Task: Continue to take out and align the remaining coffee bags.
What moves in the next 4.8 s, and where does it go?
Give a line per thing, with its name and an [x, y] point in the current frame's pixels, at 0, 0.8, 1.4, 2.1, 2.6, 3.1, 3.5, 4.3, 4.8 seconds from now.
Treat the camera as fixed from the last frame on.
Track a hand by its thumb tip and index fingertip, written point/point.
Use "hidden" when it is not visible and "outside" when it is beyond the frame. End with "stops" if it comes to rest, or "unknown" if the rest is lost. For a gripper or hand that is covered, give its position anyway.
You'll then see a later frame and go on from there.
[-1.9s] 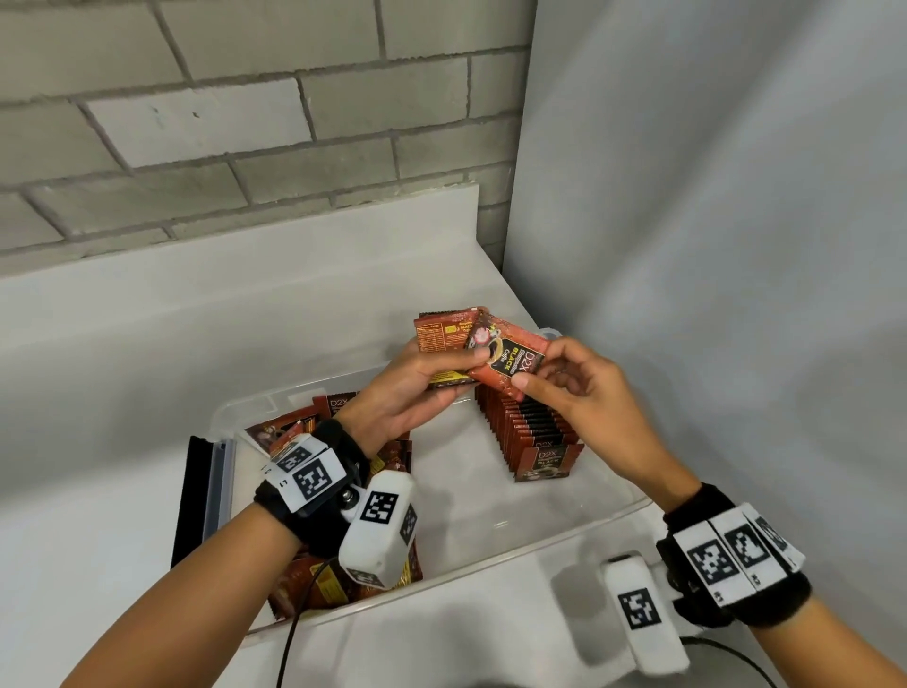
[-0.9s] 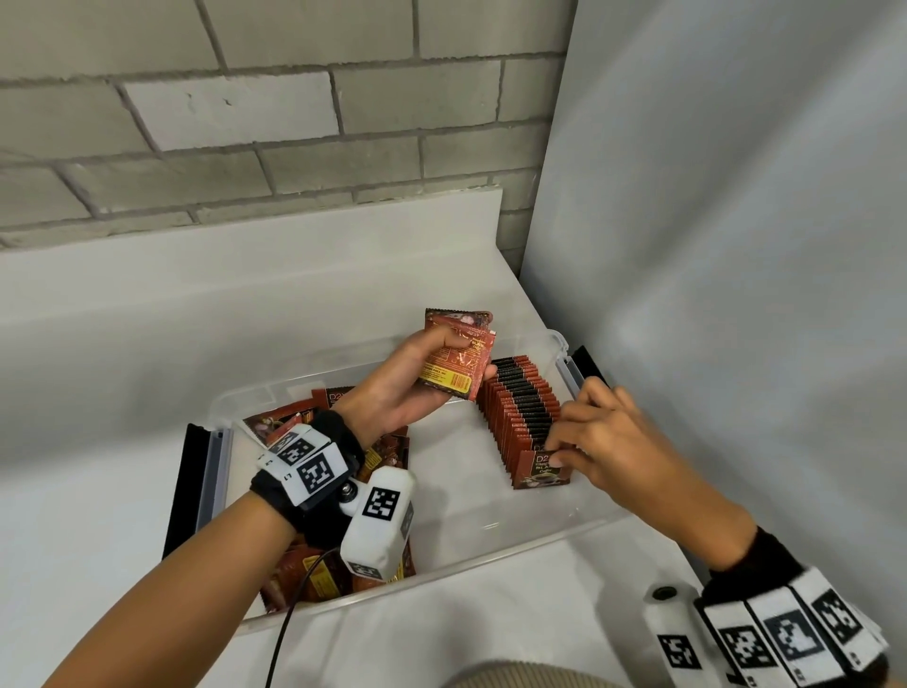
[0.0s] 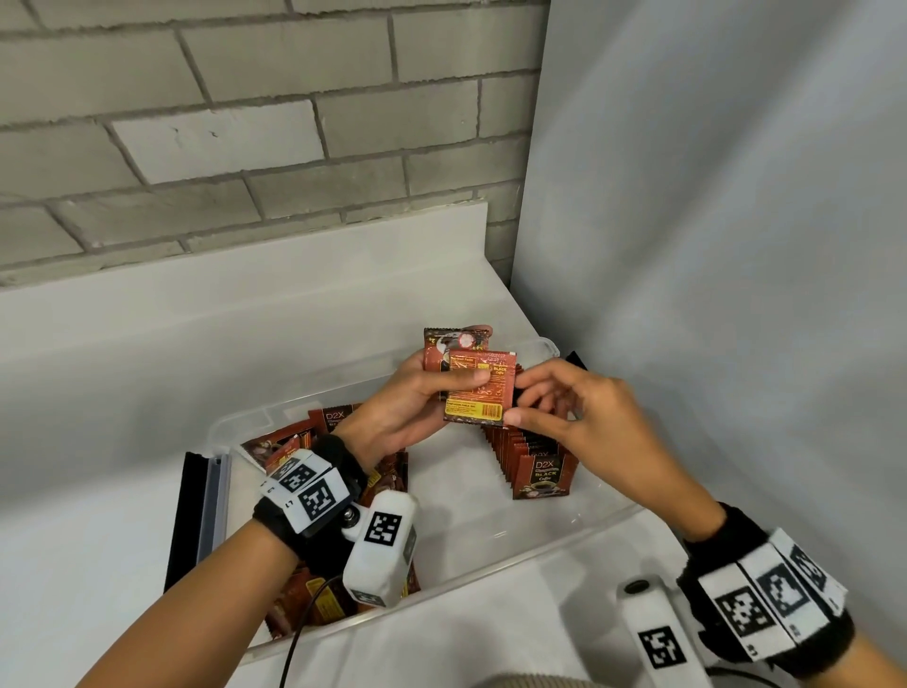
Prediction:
red and black coffee sachet: [479, 387] [502, 413] [512, 368] [541, 473] [541, 480] [542, 482] [545, 487] [549, 483] hidden
red and black coffee sachet: [455, 343] [465, 375] [456, 357] [469, 374] [469, 377] [471, 380] [480, 380] [528, 378] [553, 472]
left hand: [495, 383]/[500, 343] [497, 395]/[517, 366] [495, 362]/[500, 346] [493, 366]/[494, 360] [485, 369]/[495, 363] [492, 373]/[498, 363] [498, 364]/[503, 359] [513, 390]/[510, 376] [528, 460]/[527, 451]
right hand: [505, 419]/[511, 390] [525, 407]/[514, 393] [514, 403]/[526, 404] [556, 477]/[556, 461] [564, 501]/[569, 478] [568, 515]/[556, 466] [532, 472]/[547, 442] [551, 393]/[553, 388] [568, 459]/[571, 447]

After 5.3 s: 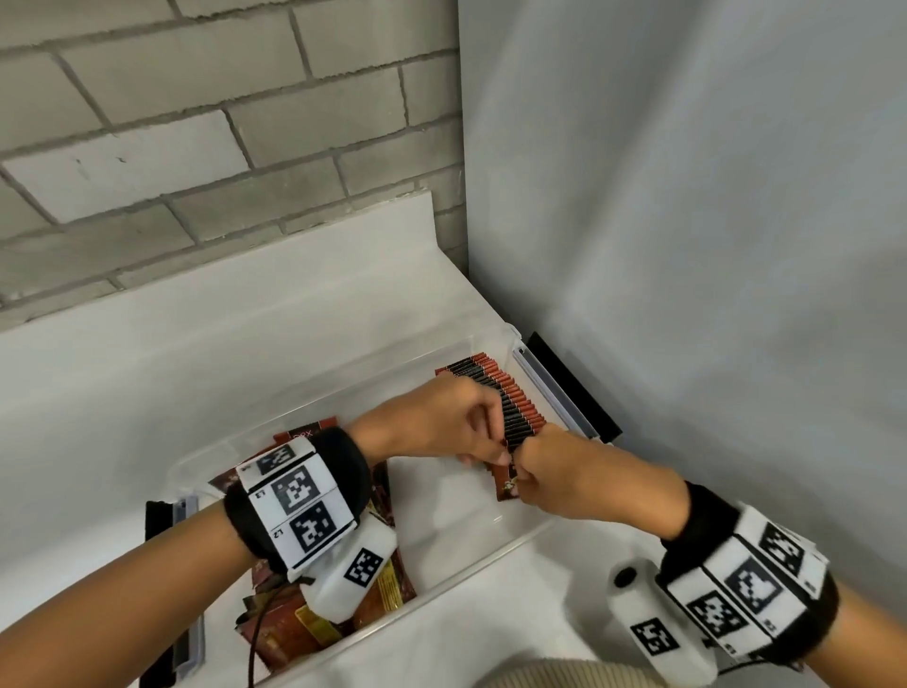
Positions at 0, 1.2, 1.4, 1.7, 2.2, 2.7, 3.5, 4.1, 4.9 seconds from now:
row of upright coffee sachets: [499, 404] [493, 411] [493, 410] [496, 412] [499, 412] [495, 411] [490, 413] [474, 404] [474, 404]
left hand: [507, 460]/[499, 442] [419, 392]/[415, 407] [437, 430]/[454, 424] [445, 428]/[483, 407] [453, 430]/[495, 401] [464, 462]/[514, 436] [466, 490]/[485, 466] [288, 447]/[280, 467] [264, 476]/[257, 498]
right hand: [519, 475]/[535, 494] [508, 484]/[509, 468] [509, 484]/[508, 468] [509, 484]/[510, 472] [515, 482]/[512, 474] [516, 476]/[516, 472] [521, 466]/[545, 483] [333, 496]/[365, 438] [343, 504]/[334, 429]

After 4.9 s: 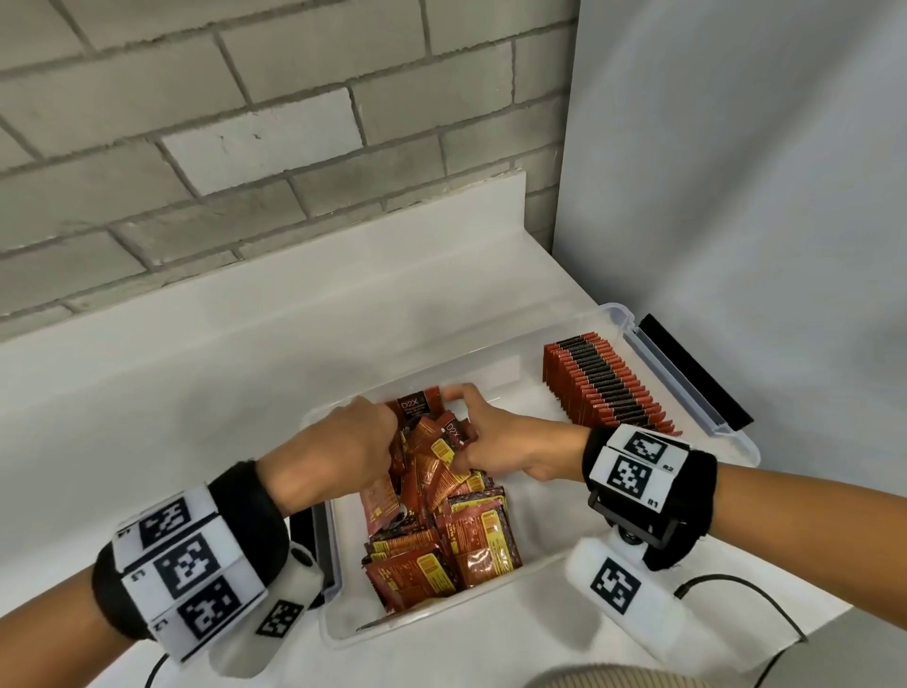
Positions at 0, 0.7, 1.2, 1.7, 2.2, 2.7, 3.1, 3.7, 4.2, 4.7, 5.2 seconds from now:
bunch of red coffee sachets: [432, 443] [430, 441] [432, 439] [472, 389] [589, 379] [592, 374] [587, 374] [565, 352] stops
left hand: [384, 436]/[381, 455] [382, 437]/[403, 406] [394, 426]/[427, 411] [451, 359]/[464, 344] [542, 403]/[588, 380] [588, 302]/[627, 345] [572, 327]/[596, 311] [553, 344]/[561, 326] [566, 365]/[562, 326] [538, 326]/[544, 316] [537, 341]/[549, 322]
right hand: [454, 470]/[440, 399] [440, 459]/[442, 441] [438, 451]/[439, 431] [494, 363]/[473, 360] [591, 346]/[556, 338] [593, 363]/[581, 329] [582, 359]/[587, 321] [595, 352]/[611, 328] [595, 352]/[621, 333] [602, 345]/[609, 326] [602, 344]/[600, 334]

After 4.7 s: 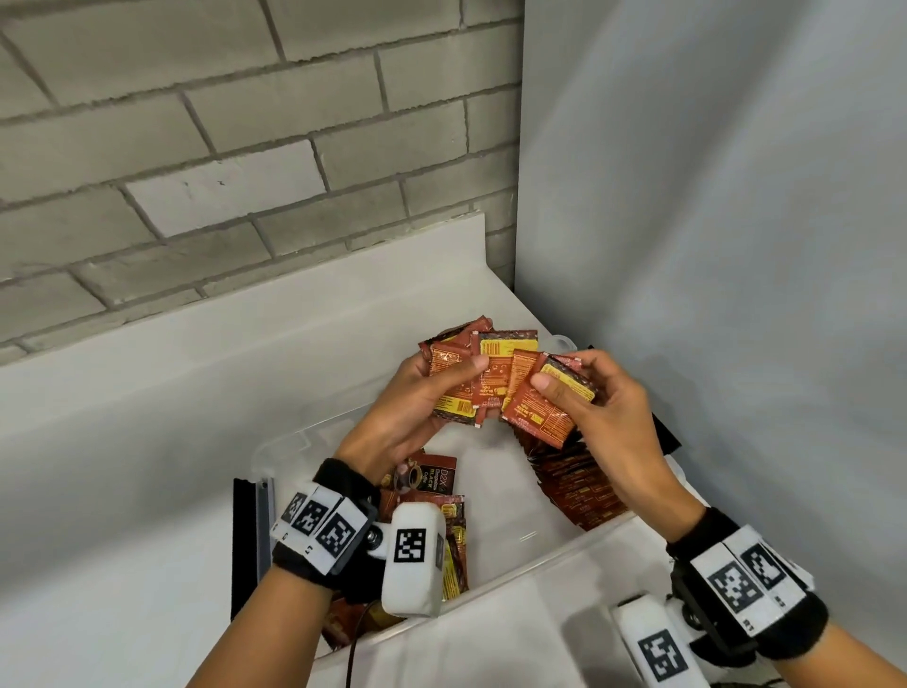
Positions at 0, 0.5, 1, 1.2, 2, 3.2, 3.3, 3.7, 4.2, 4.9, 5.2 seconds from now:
bunch of red coffee sachets: [503, 379] [503, 380] [507, 381] [507, 379] [514, 393] [508, 423] [509, 427] [512, 426] [508, 421] [479, 412] [483, 464]
left hand: [484, 359]/[490, 350] [481, 375]/[494, 355] [479, 351]/[503, 350] [472, 347]/[497, 348] [499, 378]/[523, 340] [533, 419]/[556, 404] [547, 415]/[567, 407] [521, 368]/[563, 403] [525, 361]/[560, 404] [508, 375]/[525, 371] [528, 442]/[542, 446]
right hand: [539, 378]/[550, 359] [540, 377]/[543, 367] [531, 385]/[531, 373] [538, 377]/[533, 362] [536, 378]/[531, 371] [468, 480]/[496, 353] [464, 489]/[488, 366] [471, 472]/[492, 374] [482, 476]/[494, 365] [585, 364]/[562, 352] [615, 441]/[603, 485]

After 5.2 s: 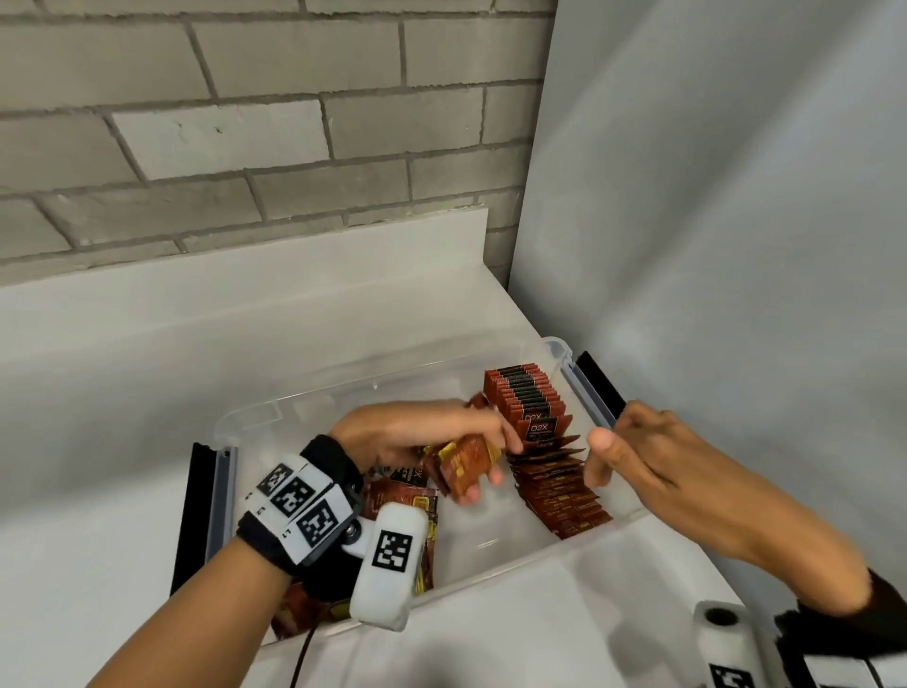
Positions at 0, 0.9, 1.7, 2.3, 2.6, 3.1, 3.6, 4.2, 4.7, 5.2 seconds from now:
row of upright coffee sachets: [541, 447] [540, 414] [534, 411] [533, 410] [545, 425] [558, 434] [563, 439] [566, 440] [574, 479] [574, 479]
bunch of red coffee sachets: [463, 457] [471, 497] [500, 475] [511, 476] [487, 456] [517, 497] [508, 481] [484, 392] [497, 402] [501, 398]
red and black coffee sachet: hidden hidden hidden hidden hidden hidden hidden hidden [540, 411] [557, 397]
left hand: [513, 439]/[525, 446] [505, 521]/[507, 519] [535, 450]/[534, 474] [547, 447]/[548, 470] [523, 431]/[522, 455] [556, 467]/[553, 497] [545, 454]/[547, 477] [507, 371]/[521, 373] [535, 380]/[556, 373] [550, 406]/[564, 378]
right hand: [610, 443]/[585, 490] [565, 463]/[600, 516] [547, 463]/[557, 483] [556, 460]/[556, 470] [554, 467]/[575, 484] [559, 488]/[587, 514] [559, 492]/[592, 523] [548, 484]/[580, 520] [540, 436]/[546, 407] [569, 419]/[567, 382]

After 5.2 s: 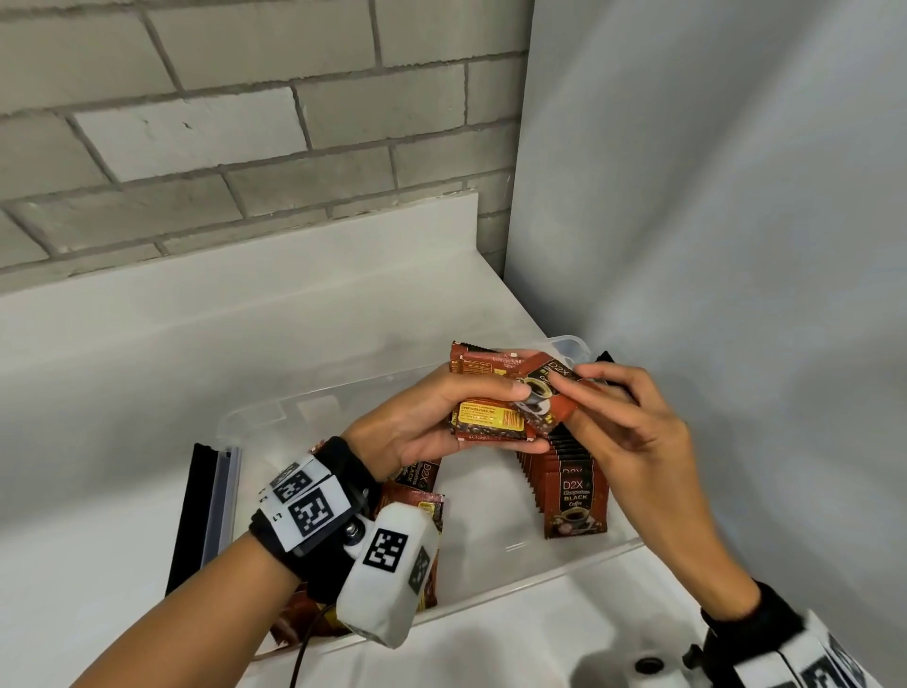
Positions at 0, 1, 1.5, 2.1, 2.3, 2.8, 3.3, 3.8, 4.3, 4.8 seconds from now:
bunch of red coffee sachets: [489, 394] [484, 390] [499, 398] [498, 395] [489, 400] [495, 393] [484, 381] [475, 376] [488, 394] [492, 395]
red and black coffee sachet: [544, 393] [574, 506] [579, 516] [584, 527] [584, 527] [584, 527] [584, 527] [584, 527] [584, 527] hidden
red and black coffee sachet: hidden hidden [508, 405] [512, 406] [537, 387] [532, 431] [545, 395] [545, 403] [596, 529] [607, 556]
left hand: [540, 401]/[555, 370] [515, 387]/[536, 357] [528, 401]/[545, 369] [539, 398]/[545, 359] [501, 325]/[557, 381] [532, 400]/[553, 379] [518, 363]/[535, 343] [496, 329]/[513, 354] [507, 347]/[525, 367] [515, 392]/[535, 360]
right hand: [560, 414]/[555, 376] [591, 507]/[593, 490] [584, 512]/[585, 473] [539, 444]/[532, 416] [549, 420]/[561, 414] [557, 418]/[543, 398] [540, 420]/[564, 384] [571, 411]/[582, 374] [610, 518]/[593, 507] [592, 539]/[585, 521]

